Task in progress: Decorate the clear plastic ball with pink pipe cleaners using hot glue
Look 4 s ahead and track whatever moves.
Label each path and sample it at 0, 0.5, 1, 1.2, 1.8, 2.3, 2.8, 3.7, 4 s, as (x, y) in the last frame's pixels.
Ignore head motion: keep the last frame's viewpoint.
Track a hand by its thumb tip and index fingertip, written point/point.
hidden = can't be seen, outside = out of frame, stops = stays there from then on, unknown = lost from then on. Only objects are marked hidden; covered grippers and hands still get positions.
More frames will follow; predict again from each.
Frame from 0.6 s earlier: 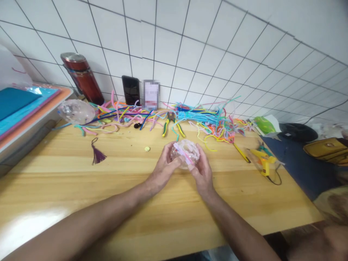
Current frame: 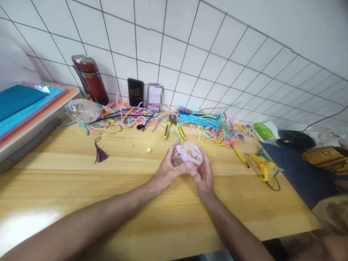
clear plastic ball: (187, 157) (190, 158) (187, 157) (187, 156) (183, 154) (187, 157) (195, 155) (198, 154) (197, 153)
light pink pipe cleaner: (183, 154) (187, 159) (184, 162) (184, 159) (181, 156) (185, 159) (195, 153) (202, 148) (202, 147)
left hand: (192, 163)/(181, 143) (180, 152)/(182, 142) (179, 150)/(180, 143) (189, 163)/(176, 141) (187, 155)/(181, 146) (189, 153)/(191, 152) (185, 154)/(180, 142) (179, 145)/(176, 146) (177, 143)/(170, 152)
right hand: (191, 169)/(199, 148) (192, 170)/(200, 149) (189, 171)/(197, 148) (188, 170)/(197, 146) (188, 167)/(197, 145) (189, 166)/(195, 145) (201, 164)/(203, 145) (209, 156)/(204, 144) (207, 157)/(202, 144)

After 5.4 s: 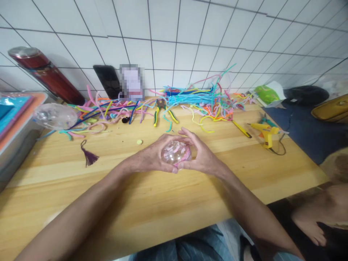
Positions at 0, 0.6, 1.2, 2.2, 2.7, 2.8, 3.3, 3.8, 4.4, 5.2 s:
clear plastic ball: (176, 152) (175, 149) (175, 149) (175, 147) (173, 146) (173, 146) (174, 150) (176, 153) (177, 155) (180, 160)
light pink pipe cleaner: (185, 154) (183, 145) (181, 144) (182, 141) (188, 140) (189, 139) (187, 141) (188, 141) (185, 147) (192, 148)
left hand: (179, 172)/(185, 142) (180, 167)/(183, 141) (180, 165)/(183, 137) (179, 159)/(180, 139) (178, 158)/(177, 136) (179, 159)/(176, 135) (180, 163)/(181, 142) (181, 169)/(184, 143) (183, 172)/(186, 144) (183, 178)/(185, 149)
right hand: (176, 167)/(179, 129) (175, 157)/(178, 135) (178, 154)/(180, 130) (180, 156)/(184, 155) (182, 150)/(183, 152) (182, 150)/(182, 152) (180, 149)/(185, 152) (182, 149)/(189, 150) (185, 145)/(185, 142) (187, 156)/(188, 155)

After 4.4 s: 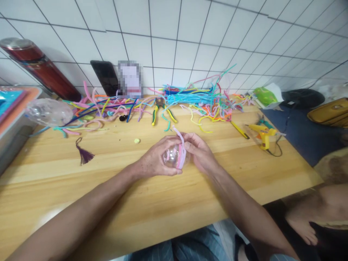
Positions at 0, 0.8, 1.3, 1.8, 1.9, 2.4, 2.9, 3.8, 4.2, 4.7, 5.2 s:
clear plastic ball: (175, 154) (178, 159) (178, 159) (176, 153) (176, 155) (176, 155) (178, 153) (178, 153) (178, 151) (177, 148) (177, 148)
light pink pipe cleaner: (183, 146) (190, 148) (193, 150) (191, 143) (191, 144) (185, 148) (186, 147) (184, 148) stops
left hand: (180, 171)/(185, 144) (180, 178)/(183, 149) (180, 176)/(184, 148) (181, 171)/(182, 143) (181, 172)/(183, 144) (180, 171)/(184, 140) (181, 171)/(183, 136) (183, 163)/(185, 136) (186, 166)/(186, 138) (187, 162)/(179, 137) (183, 158)/(176, 138)
right hand: (183, 144)/(183, 142) (185, 156)/(186, 155) (186, 157)/(188, 154) (184, 149)/(190, 147) (184, 149)/(188, 146) (181, 149)/(182, 143) (182, 149)/(183, 142) (182, 145)/(182, 143) (181, 147)/(182, 144) (179, 150)/(182, 148) (180, 149)/(182, 150)

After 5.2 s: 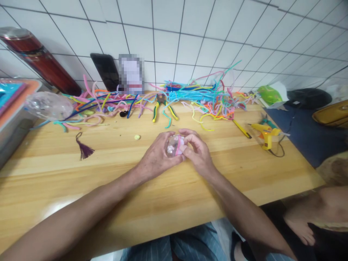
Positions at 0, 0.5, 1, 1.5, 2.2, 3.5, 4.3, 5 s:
left hand: (183, 156)/(177, 136) (182, 157)/(179, 139) (183, 159)/(182, 138) (183, 160)/(181, 138) (182, 159)/(181, 137) (181, 155)/(181, 132) (184, 163)/(184, 133) (183, 160)/(186, 138)
right hand: (180, 147)/(183, 147) (189, 144)/(194, 152) (186, 143)/(186, 144) (188, 141)/(187, 145) (188, 139)/(185, 144) (182, 142)/(180, 133) (180, 150)/(182, 129) (178, 149)/(179, 127)

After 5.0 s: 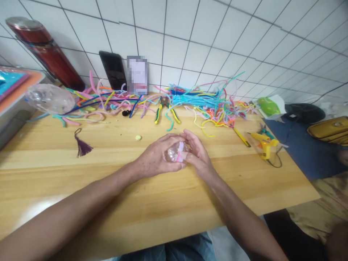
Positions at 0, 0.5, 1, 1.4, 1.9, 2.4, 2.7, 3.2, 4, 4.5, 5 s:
clear plastic ball: (177, 152) (173, 147) (169, 143) (171, 143) (170, 144) (171, 145) (171, 146) (174, 148) stops
light pink pipe cleaner: (181, 150) (173, 146) (169, 144) (171, 143) (171, 141) (171, 142) (172, 143) (177, 146) stops
left hand: (184, 165)/(189, 143) (179, 148)/(178, 133) (170, 128)/(177, 133) (174, 137)/(172, 129) (177, 147)/(173, 131) (177, 148)/(173, 131) (178, 149)/(174, 132) (180, 157)/(181, 140) (181, 158)/(180, 133) (181, 158)/(183, 137) (180, 157)/(183, 138)
right hand: (181, 153)/(182, 131) (184, 148)/(182, 130) (178, 153)/(179, 133) (180, 151)/(181, 133) (177, 154)/(179, 138) (176, 157)/(179, 138) (176, 159)/(179, 140) (179, 153)/(183, 144) (178, 150)/(180, 137) stops

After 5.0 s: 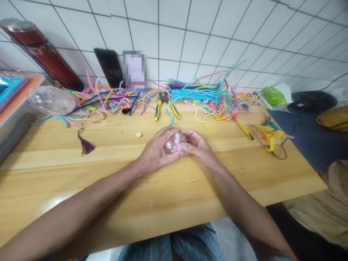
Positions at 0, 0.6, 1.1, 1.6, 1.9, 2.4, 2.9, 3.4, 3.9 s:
light pink pipe cleaner: (177, 140) (176, 138) (174, 139) (171, 140) (170, 141) (177, 143) (176, 142) (177, 143) (174, 144)
left hand: (181, 152)/(183, 133) (180, 149)/(180, 131) (181, 154)/(177, 122) (177, 148)/(176, 130) (176, 148)/(176, 131) (178, 152)/(181, 132) stops
right hand: (179, 145)/(179, 133) (178, 154)/(177, 131) (178, 155)/(176, 133) (173, 155)/(176, 127) (179, 147)/(179, 130) (178, 143)/(179, 132) (186, 142)/(186, 140) (182, 150)/(180, 151) (176, 150)/(181, 154)

